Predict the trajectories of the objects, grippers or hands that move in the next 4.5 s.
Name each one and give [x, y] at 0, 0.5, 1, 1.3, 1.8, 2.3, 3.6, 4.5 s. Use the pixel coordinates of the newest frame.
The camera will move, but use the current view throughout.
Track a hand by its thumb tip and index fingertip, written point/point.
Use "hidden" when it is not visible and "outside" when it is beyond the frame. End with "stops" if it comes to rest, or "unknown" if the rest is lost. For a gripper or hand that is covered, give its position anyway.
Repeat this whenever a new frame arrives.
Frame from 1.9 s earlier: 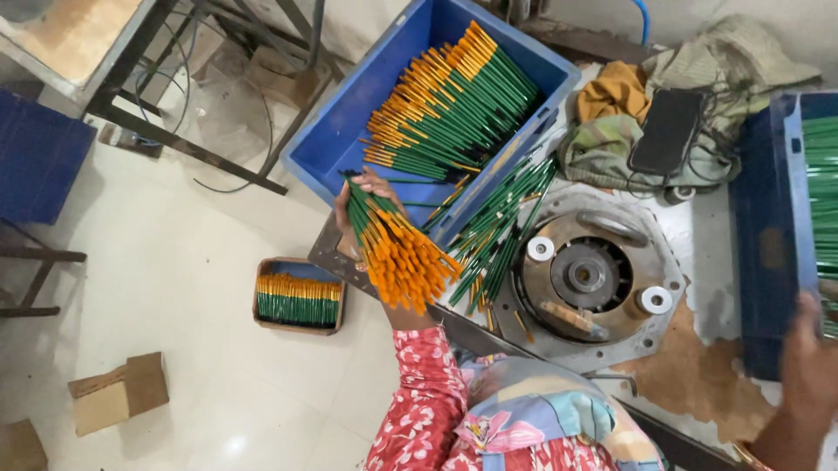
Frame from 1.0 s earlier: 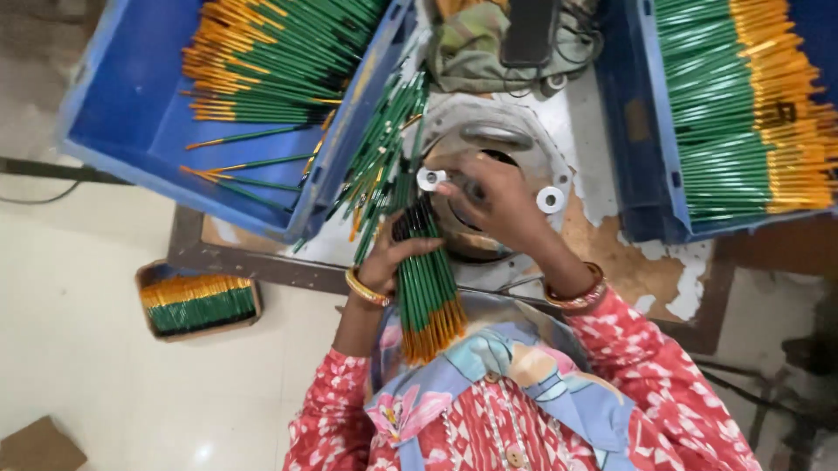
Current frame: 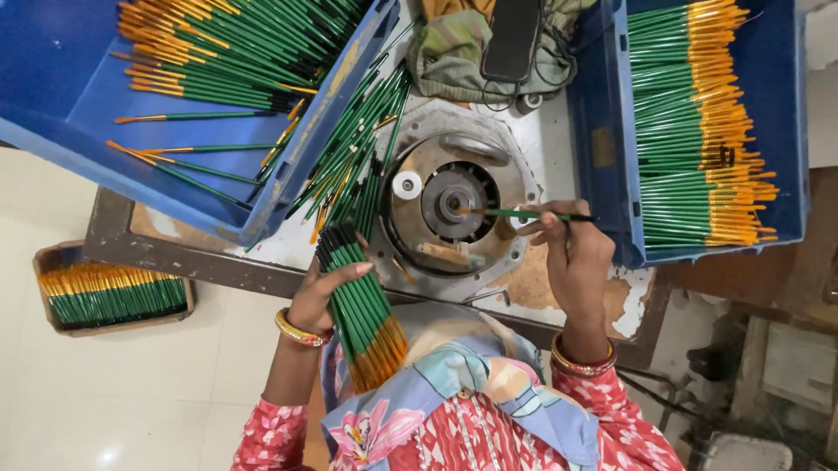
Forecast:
large bundle of green paintbrushes: [359, 307] [369, 300] [378, 301] [393, 304] [370, 305] [373, 306] stops
small bunch of green paintbrushes: [526, 213] [491, 205] [509, 214] [483, 246] [482, 205] [474, 205] [473, 208] [470, 217]
left hand: [364, 269]/[360, 239] [378, 259]/[366, 225] [397, 266]/[367, 223] [426, 291]/[414, 247] [383, 265]/[371, 229] [386, 271]/[362, 230] [386, 265]/[369, 227] [388, 261]/[371, 222]
right hand: [542, 205]/[538, 207] [472, 208]/[480, 201] [483, 217]/[482, 209] [494, 237]/[496, 232] [471, 210]/[478, 199] [471, 212]/[476, 203] [471, 214]/[475, 199] [477, 222]/[479, 204]

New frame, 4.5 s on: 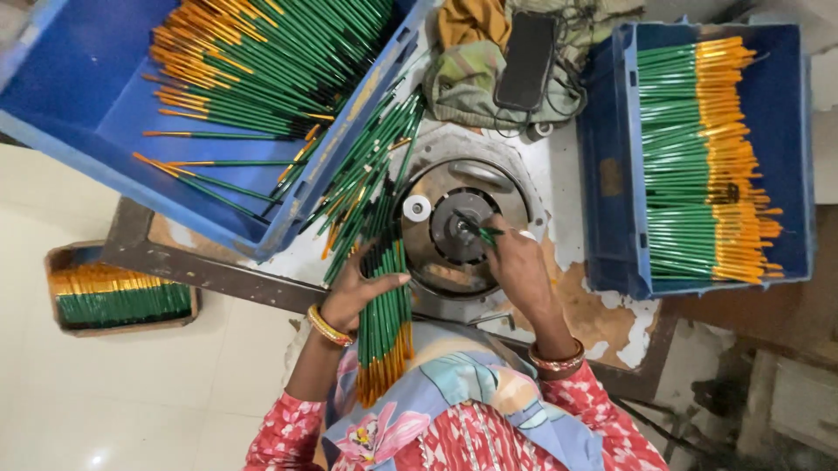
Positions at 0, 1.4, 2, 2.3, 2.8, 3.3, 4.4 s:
large bundle of green paintbrushes: [384, 321] [361, 282] [378, 308] [395, 308] [382, 315] [380, 312] [372, 295]
small bunch of green paintbrushes: [482, 232] [486, 233] [482, 221] [456, 276] [491, 226] [486, 226] [495, 232]
left hand: [400, 272]/[385, 234] [368, 241]/[359, 229] [387, 271]/[374, 236] [422, 300]/[407, 251] [385, 270]/[380, 253] [389, 271]/[379, 247] [372, 260]/[370, 252]
right hand: [488, 237]/[491, 220] [494, 242]/[496, 218] [487, 235]/[493, 211] [465, 274]/[475, 259] [500, 241]/[500, 220] [486, 240]/[492, 218] [513, 248]/[517, 228]

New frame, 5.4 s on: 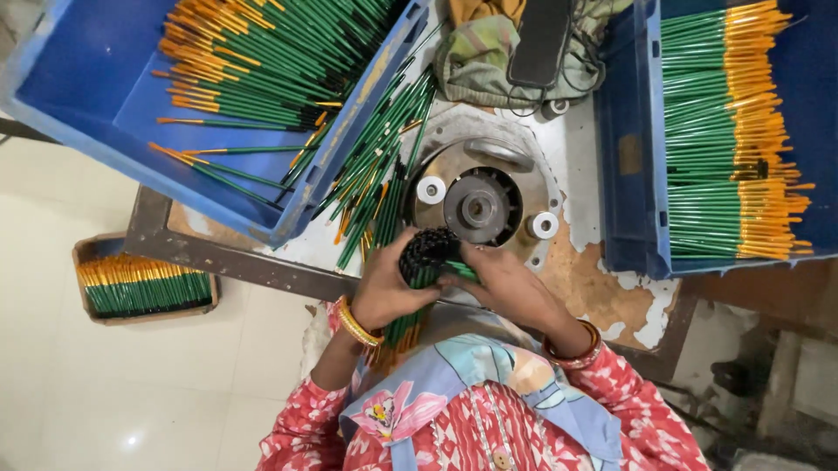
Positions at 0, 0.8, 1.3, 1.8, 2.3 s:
large bundle of green paintbrushes: [414, 290] [395, 292] [407, 285] [387, 299] [392, 295]
small bunch of green paintbrushes: [458, 268] [491, 217] [478, 261] [494, 217] [487, 213]
left hand: [441, 288]/[434, 240] [407, 262]/[398, 235] [433, 291]/[424, 238] [400, 263]/[391, 237] [406, 268]/[399, 245]
right hand: [464, 273]/[474, 251] [490, 226]/[500, 204] [472, 260]/[488, 245] [500, 230]/[503, 199] [492, 227]/[497, 201]

